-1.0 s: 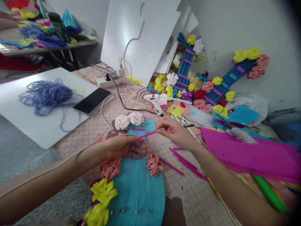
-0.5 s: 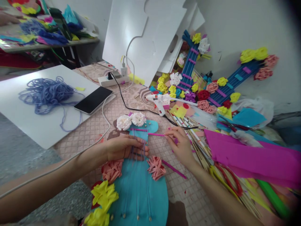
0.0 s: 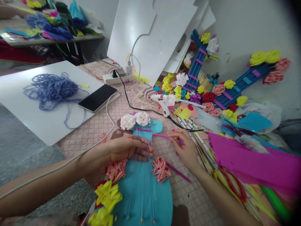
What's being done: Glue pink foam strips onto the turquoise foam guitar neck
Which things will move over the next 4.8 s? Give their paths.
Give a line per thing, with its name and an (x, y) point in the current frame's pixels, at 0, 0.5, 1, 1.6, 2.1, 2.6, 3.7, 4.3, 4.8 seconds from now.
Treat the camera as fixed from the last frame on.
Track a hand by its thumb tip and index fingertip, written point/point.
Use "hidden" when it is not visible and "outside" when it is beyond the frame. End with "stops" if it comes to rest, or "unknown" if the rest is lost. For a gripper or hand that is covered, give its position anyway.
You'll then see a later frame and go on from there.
pink foam strip: (162, 136) (162, 136) (152, 136) (147, 136) stops
right hand: (172, 138)/(169, 137) (173, 138)/(170, 138) (161, 137)/(159, 138) (157, 137)/(154, 138) stops

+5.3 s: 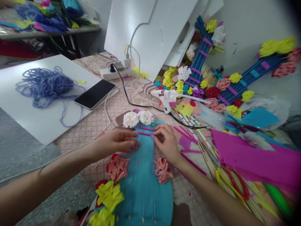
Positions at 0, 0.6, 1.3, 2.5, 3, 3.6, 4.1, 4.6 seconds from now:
left hand: (138, 144)/(141, 137) (141, 141)/(149, 139) (143, 147)/(150, 148) (143, 147)/(148, 145) (141, 141)/(150, 138) (134, 140)/(144, 140) (131, 138)/(141, 135) (133, 143)/(134, 138)
right hand: (155, 136)/(155, 137) (155, 136)/(155, 137) (155, 137)/(154, 136) (162, 139)/(149, 132) (168, 135)/(158, 128) (162, 143)/(149, 135) (180, 135)/(173, 128) (187, 156)/(181, 158)

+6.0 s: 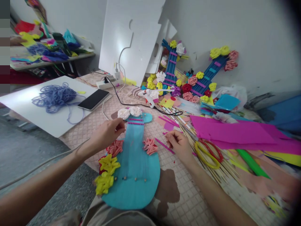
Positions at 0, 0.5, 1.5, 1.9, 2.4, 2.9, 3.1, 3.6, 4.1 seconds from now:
pink foam strip: (165, 146) (165, 146) (165, 146) (165, 146) (165, 146) (165, 146) (165, 146) (164, 145) (162, 135)
left hand: (124, 129)/(123, 130) (143, 132)/(143, 130) (134, 130)/(132, 132) (132, 144)/(133, 143) (131, 140)/(131, 140) (129, 134)/(128, 136) (117, 124)/(117, 125) (124, 128)/(123, 127) (126, 129)/(126, 128)
right hand: (167, 134)/(167, 139) (172, 131)/(171, 146) (173, 133)/(171, 137) (170, 134)/(168, 138) (170, 134)/(168, 138) (171, 134)/(169, 138) (175, 131)/(173, 135) (170, 146)/(171, 146) (170, 140)/(169, 141)

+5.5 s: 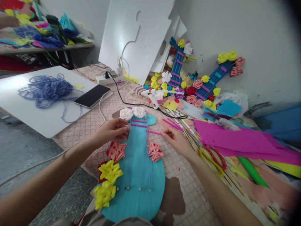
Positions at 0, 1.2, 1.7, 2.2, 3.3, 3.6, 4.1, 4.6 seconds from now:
pink foam strip: (155, 132) (141, 130) (140, 130) (139, 130) (139, 129) (138, 129) (159, 132) (164, 129)
left hand: (130, 129)/(129, 126) (130, 130)/(130, 126) (128, 130)/(128, 125) (129, 131)/(128, 126) (127, 131)/(126, 124) (127, 131)/(126, 124) (137, 130)/(138, 125) (156, 132)/(158, 134)
right hand: (163, 134)/(163, 136) (150, 133)/(149, 130) (151, 132)/(149, 131) (152, 133)/(151, 133) (151, 132)/(150, 131) (150, 132)/(148, 132) (173, 137)/(171, 138) (170, 128)/(170, 129)

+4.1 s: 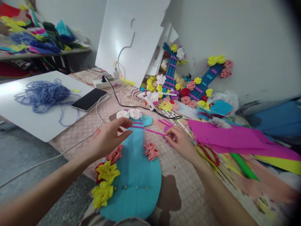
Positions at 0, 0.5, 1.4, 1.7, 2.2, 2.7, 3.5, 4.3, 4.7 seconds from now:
pink foam strip: (155, 132) (158, 130) (140, 111) (136, 109) (136, 109) (137, 108) (138, 111) (139, 114) (138, 115)
white hot glue gun: (148, 99) (148, 99) (148, 95) (166, 91) (164, 120) (160, 120) (162, 113) (163, 113) (164, 108)
left hand: (133, 131)/(134, 126) (151, 132)/(153, 134) (141, 114)/(140, 114) (136, 111)/(135, 111) (136, 111)/(137, 109) (136, 111)/(137, 110) (139, 113)/(140, 112) (139, 115)/(138, 116) (139, 117)/(138, 117)
right hand: (168, 136)/(166, 137) (164, 128)/(165, 129) (147, 102)/(148, 103) (163, 100)/(162, 104) (163, 128)/(160, 125) (160, 128)/(157, 127) (161, 122)/(158, 122) (161, 121)/(158, 121) (162, 117)/(158, 116)

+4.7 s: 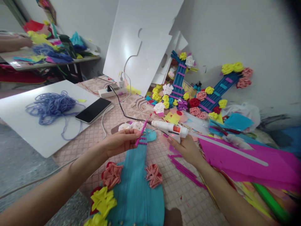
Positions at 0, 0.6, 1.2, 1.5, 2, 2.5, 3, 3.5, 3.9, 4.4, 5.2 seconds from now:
pink foam strip: (141, 134) (141, 131) (139, 127) (140, 128) (145, 128) (146, 132) (151, 141) (150, 141) (164, 149) (162, 151) (161, 152)
white hot glue gun: (170, 129) (169, 136) (172, 129) (158, 108) (153, 109) stops
left hand: (141, 136)/(140, 136) (142, 134)/(141, 135) (139, 130)/(138, 131) (141, 132)/(139, 133) (140, 135)/(140, 135) (139, 137)/(141, 138) (146, 141)/(145, 144) (142, 142)/(145, 136) (129, 150)/(127, 146) (132, 153)/(132, 153) (139, 152)/(136, 150)
right hand: (167, 137)/(163, 134) (167, 146)/(163, 141) (169, 137)/(168, 135) (157, 114)/(158, 114) (157, 115)/(157, 110) (159, 118)/(159, 115) (155, 141)/(154, 143) (163, 143)/(162, 145) (175, 151)/(173, 153) (171, 153)/(170, 155) (170, 153)/(169, 154)

